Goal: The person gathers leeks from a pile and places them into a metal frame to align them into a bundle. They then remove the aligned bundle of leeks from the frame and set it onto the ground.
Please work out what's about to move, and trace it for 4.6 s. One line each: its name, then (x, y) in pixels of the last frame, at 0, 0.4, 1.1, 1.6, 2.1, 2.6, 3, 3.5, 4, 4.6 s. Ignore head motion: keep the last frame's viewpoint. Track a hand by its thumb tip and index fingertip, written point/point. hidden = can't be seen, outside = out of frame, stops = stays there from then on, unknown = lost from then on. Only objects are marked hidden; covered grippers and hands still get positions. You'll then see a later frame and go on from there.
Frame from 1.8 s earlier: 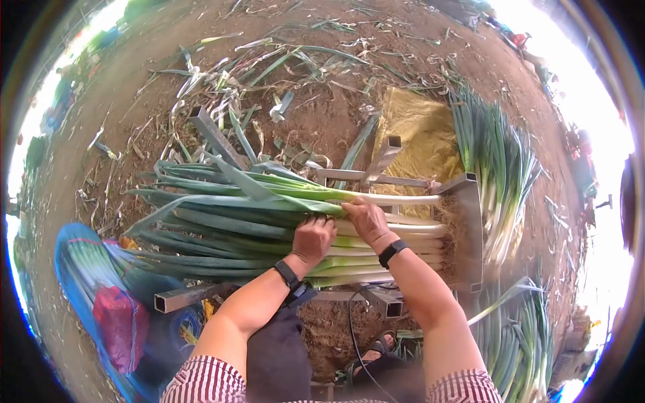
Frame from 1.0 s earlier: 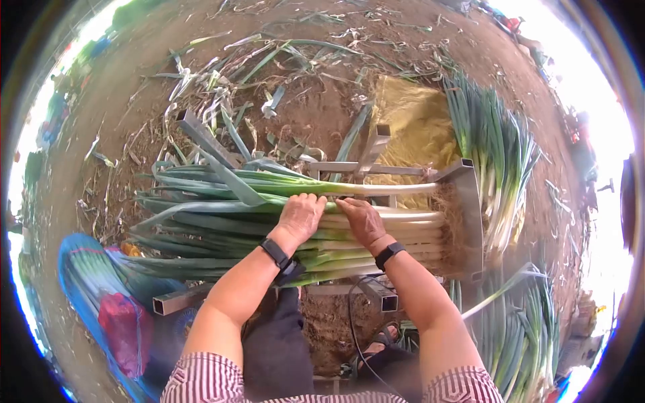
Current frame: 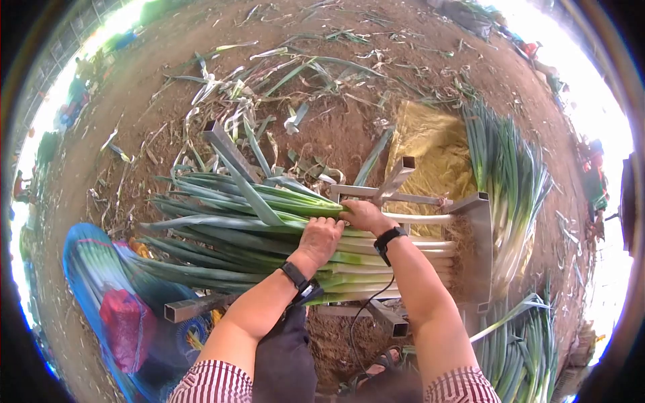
left hand: (334, 233)/(338, 225) (334, 232)/(338, 224) (335, 232)/(337, 226) (335, 233)/(336, 225) (335, 230)/(335, 223) (337, 232)/(337, 222) (337, 229)/(337, 220) (340, 231)/(341, 221) (347, 233)/(348, 222) (349, 237)/(344, 213)
right hand: (342, 215)/(342, 206) (342, 217)/(341, 205) (342, 218)/(348, 218) (366, 228)/(369, 216) (405, 236)/(411, 234) (410, 235)/(422, 231) (418, 241)/(440, 234) (423, 248)/(445, 244) (411, 244)/(426, 226) (406, 242)/(419, 220)

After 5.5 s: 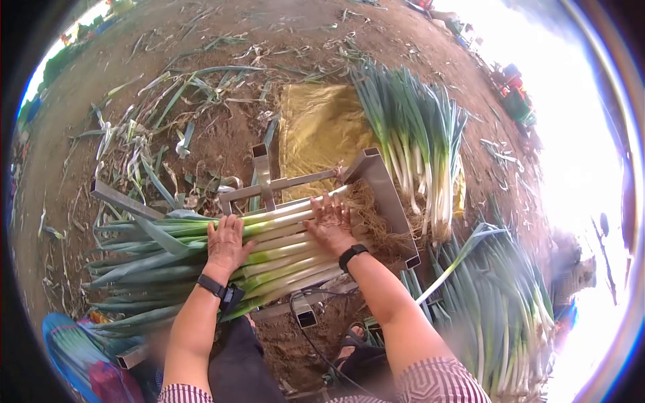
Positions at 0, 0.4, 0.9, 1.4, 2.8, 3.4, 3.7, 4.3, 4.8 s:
left hand: (251, 245)/(240, 221) (255, 243)/(243, 215) (250, 240)/(242, 219) (253, 237)/(242, 219) (254, 224)/(248, 216) (255, 225)/(248, 215) (255, 223)/(249, 215) (257, 222)/(252, 207) (251, 223)/(252, 213)
right hand: (305, 226)/(314, 200) (305, 226)/(316, 202) (305, 227)/(314, 202) (277, 244)/(287, 211) (286, 104)/(285, 121) (336, 279)/(338, 252) (309, 272)/(312, 246) (436, 263)/(429, 267) (424, 280)/(425, 283)

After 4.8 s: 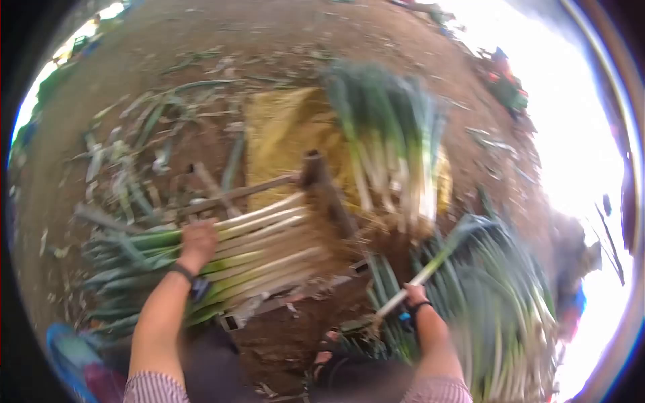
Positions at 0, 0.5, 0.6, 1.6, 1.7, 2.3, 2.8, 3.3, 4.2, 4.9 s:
thick leek with bent leaves: (433, 264) (467, 222) (460, 189) (172, 232) (171, 243) (203, 274) (225, 295) stops
long leek with dangling leaf: hidden hidden hidden hidden hidden hidden (456, 362) (449, 363) (390, 385) (255, 354)
left hand: (211, 233)/(212, 223) (215, 234)/(213, 224) (216, 234)/(212, 222) (218, 235)/(214, 231) (218, 234)/(214, 227) (215, 248)/(203, 227) (219, 307)/(218, 281) (210, 331)/(212, 317) (404, 400)/(405, 401) (229, 386)/(241, 386)
right hand: (404, 282)/(406, 285) (444, 252)/(443, 251) (430, 242)/(428, 232) (207, 221)/(206, 217) (206, 236)/(204, 228) (293, 277)/(287, 254) (481, 356)/(480, 354) (453, 383)/(456, 379) outside (470, 398)/(472, 391)

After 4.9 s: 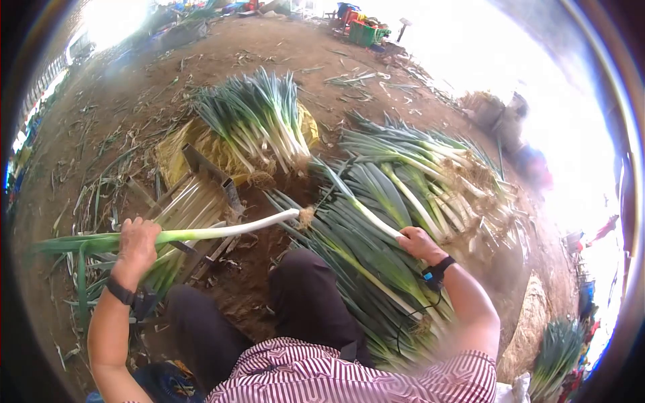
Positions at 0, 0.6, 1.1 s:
long leek with dangling leaf: (169, 236) (136, 215) (132, 231)
leek with curved root end: (358, 205) (324, 209) (320, 267)
left hand: (150, 239)/(155, 237) (117, 223)/(126, 216) (115, 244)/(118, 240)
right hand: (400, 240)/(401, 237) (376, 289)/(373, 279) (369, 324)/(371, 314)

